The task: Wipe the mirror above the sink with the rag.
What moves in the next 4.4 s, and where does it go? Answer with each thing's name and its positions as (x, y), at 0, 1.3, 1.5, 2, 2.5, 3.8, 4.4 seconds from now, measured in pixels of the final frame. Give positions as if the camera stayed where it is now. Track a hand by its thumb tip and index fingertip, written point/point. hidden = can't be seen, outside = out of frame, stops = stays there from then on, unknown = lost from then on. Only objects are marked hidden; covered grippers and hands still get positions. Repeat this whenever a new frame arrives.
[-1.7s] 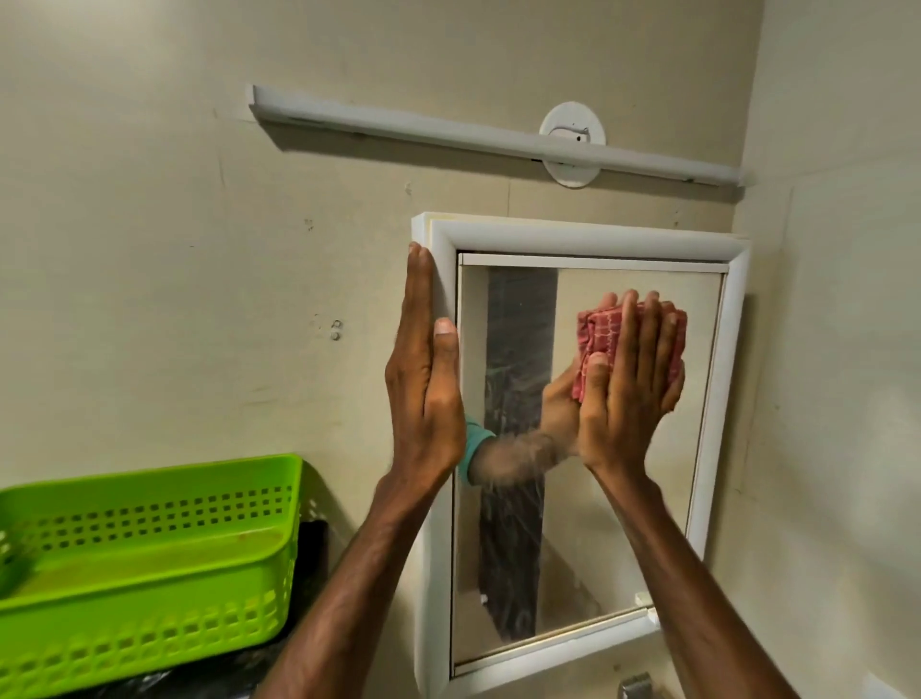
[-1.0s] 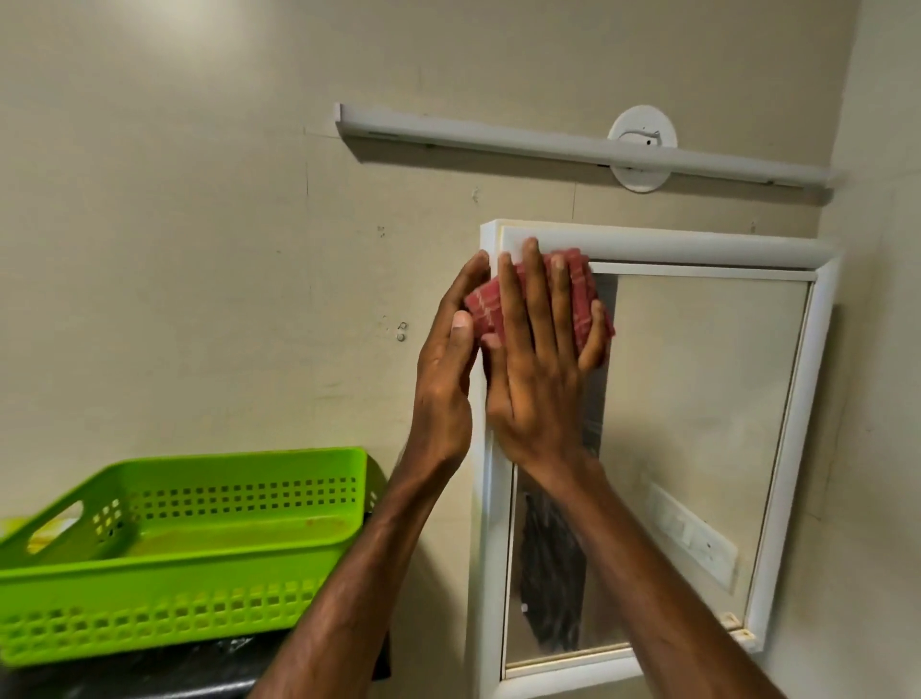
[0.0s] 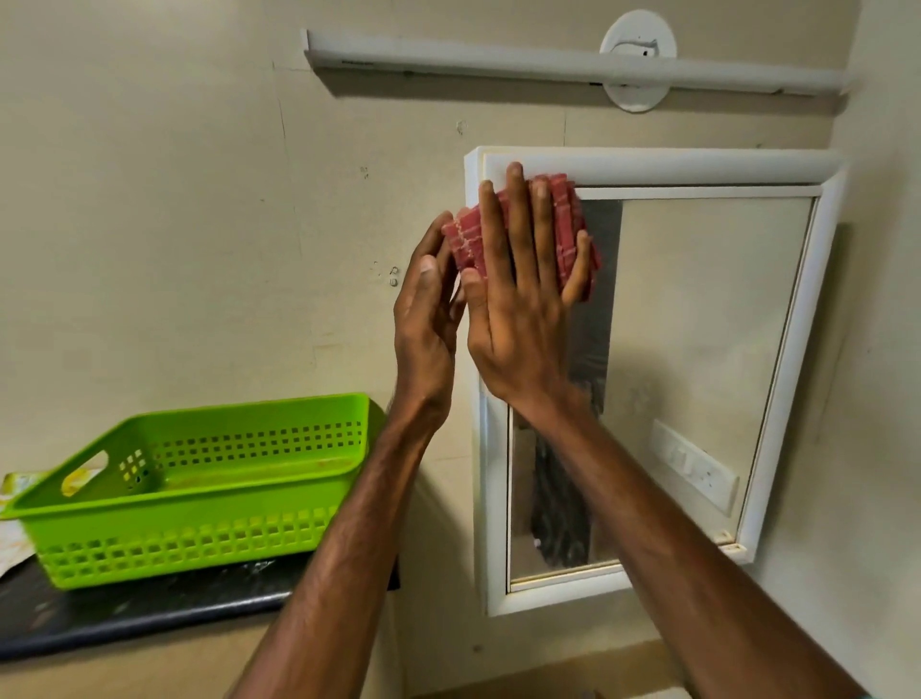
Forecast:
red checked rag: (520, 235) (710, 348) (776, 341) (596, 377) (770, 352) (561, 448) (545, 468)
left hand: (440, 261)/(451, 226) (533, 330)/(484, 271) (525, 326)/(484, 272) (525, 330)/(484, 272) (531, 348)/(492, 295) (489, 374)/(469, 294) (488, 359)/(467, 303)
right hand: (480, 260)/(505, 191) (675, 356)/(708, 305) (747, 337)/(795, 294) (538, 426)/(553, 355) (745, 354)/(783, 305) (512, 467)/(550, 416) (495, 493)/(529, 439)

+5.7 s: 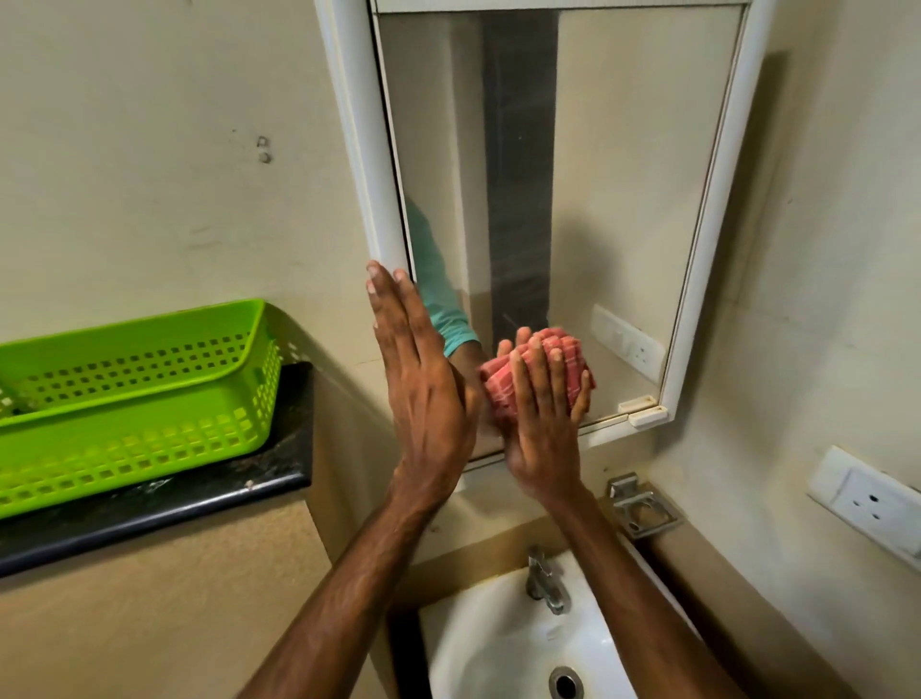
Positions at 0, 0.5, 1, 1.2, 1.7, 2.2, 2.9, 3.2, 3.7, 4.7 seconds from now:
red checked rag: (537, 378) (642, 357) (659, 354) (666, 370) (658, 379) (664, 385) (601, 422) (618, 413) (468, 431) (480, 465)
left hand: (459, 340)/(392, 280) (455, 351)/(396, 282) (454, 336)/(396, 283) (458, 328)/(399, 282) (456, 331)/(400, 283) (460, 327)/(399, 284) (447, 336)/(395, 287) (429, 377)/(386, 326) (408, 388)/(379, 331) (422, 408)/(386, 351)
right hand: (504, 404)/(527, 351) (618, 354)/(665, 328) (635, 351)/(679, 320) (649, 367)/(686, 339) (654, 381)/(696, 359) (655, 397)/(696, 384) (570, 445)/(604, 403) (595, 420)/(629, 389) (404, 476)/(430, 414) (434, 505)/(425, 466)

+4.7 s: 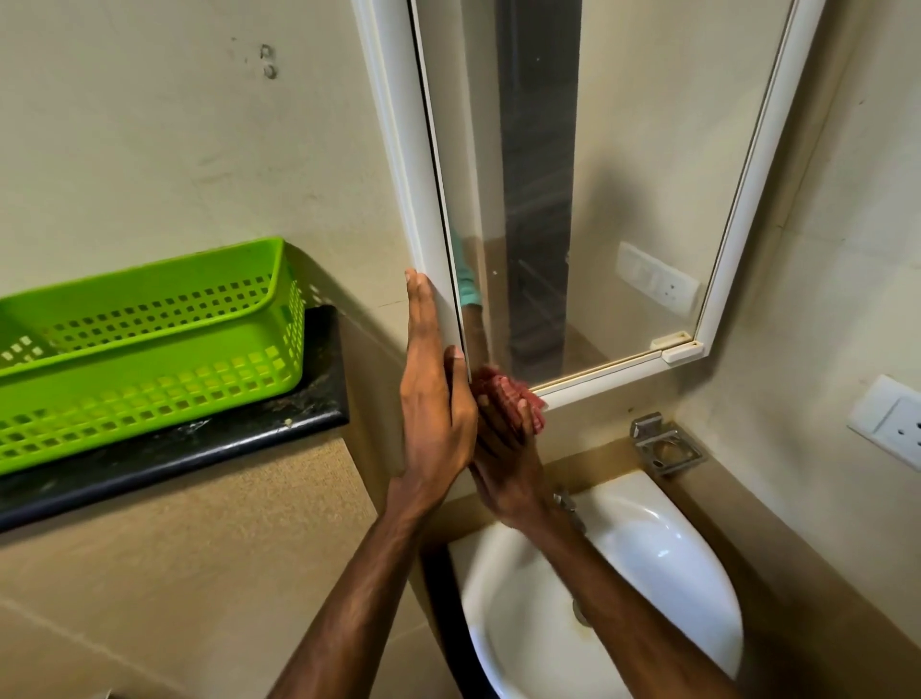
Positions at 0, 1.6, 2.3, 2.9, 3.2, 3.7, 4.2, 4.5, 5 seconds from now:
red checked rag: (511, 405) (689, 337) (722, 333) (626, 369) (638, 364) (572, 267) (517, 387) (508, 387) (487, 159)
left hand: (456, 346)/(415, 287) (492, 362)/(425, 303) (527, 366)/(444, 305) (528, 367)/(446, 300) (512, 370)/(444, 303) (451, 351)/(414, 297) (426, 341)/(404, 273) (426, 338)/(408, 277) (425, 208)/(374, 152)
right hand: (466, 445)/(455, 408) (681, 347)/(732, 332) (716, 337)/(743, 327) (584, 382)/(643, 356) (592, 382)/(651, 346) (555, 286)/(601, 230) (480, 442)/(472, 390) (486, 427)/(462, 389) (456, 220)/(427, 140)

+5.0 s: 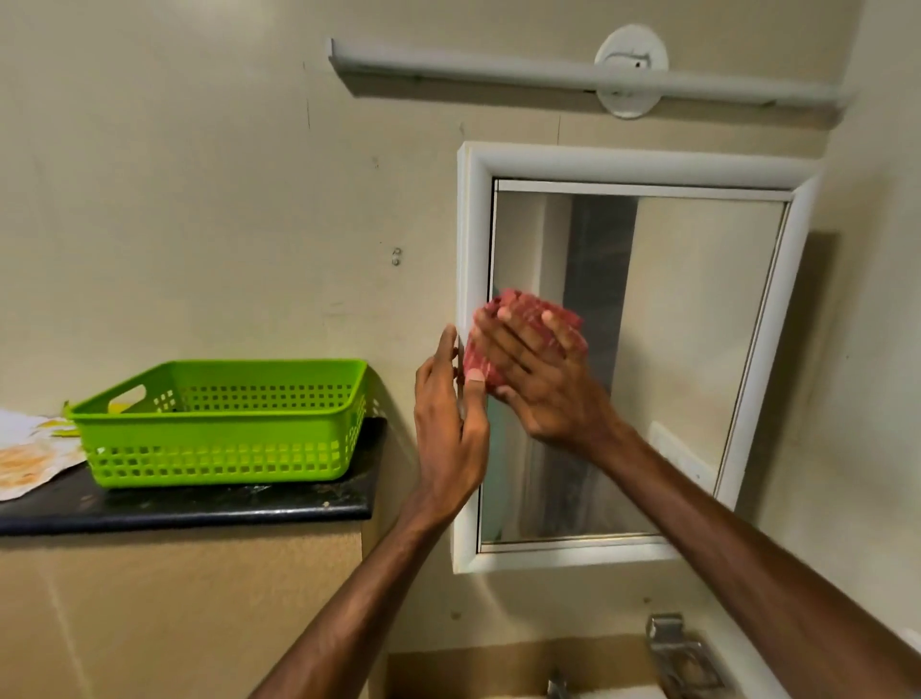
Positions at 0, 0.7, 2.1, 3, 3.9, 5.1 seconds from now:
red checked rag: (525, 343) (551, 328) (619, 231) (664, 490) (715, 379) (779, 211)
left hand: (472, 369)/(447, 326) (491, 353)/(458, 298) (526, 273)/(493, 208) (585, 363)/(596, 273) (664, 322)/(646, 249) (639, 326)/(680, 231)
right hand: (495, 378)/(485, 323) (511, 345)/(558, 300) (594, 217)/(656, 185) (636, 465)/(692, 484) (672, 345)/(747, 346) (752, 191)/(811, 159)

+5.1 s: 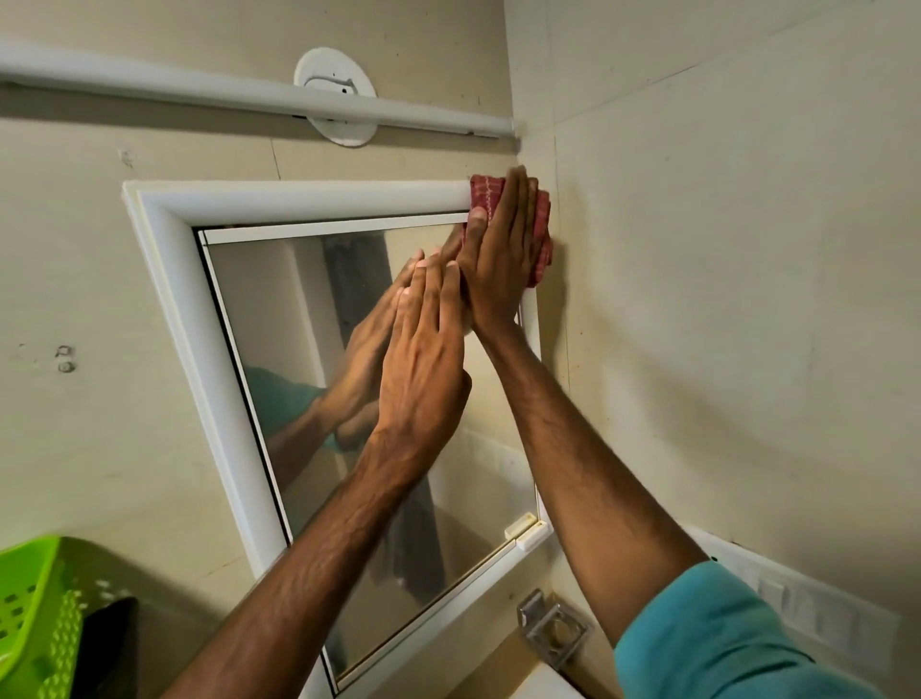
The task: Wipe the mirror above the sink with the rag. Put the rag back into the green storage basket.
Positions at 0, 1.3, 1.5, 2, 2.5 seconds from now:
red checked rag: (509, 228) (511, 603) (471, 613) (319, 605) outside
left hand: (431, 363)/(440, 260) (493, 568)/(478, 507) (434, 627)/(427, 571) (310, 690)/(194, 617) outside
right hand: (485, 212)/(518, 180) (511, 541)/(501, 557) (470, 556)/(449, 574) (344, 552)/(316, 535) outside

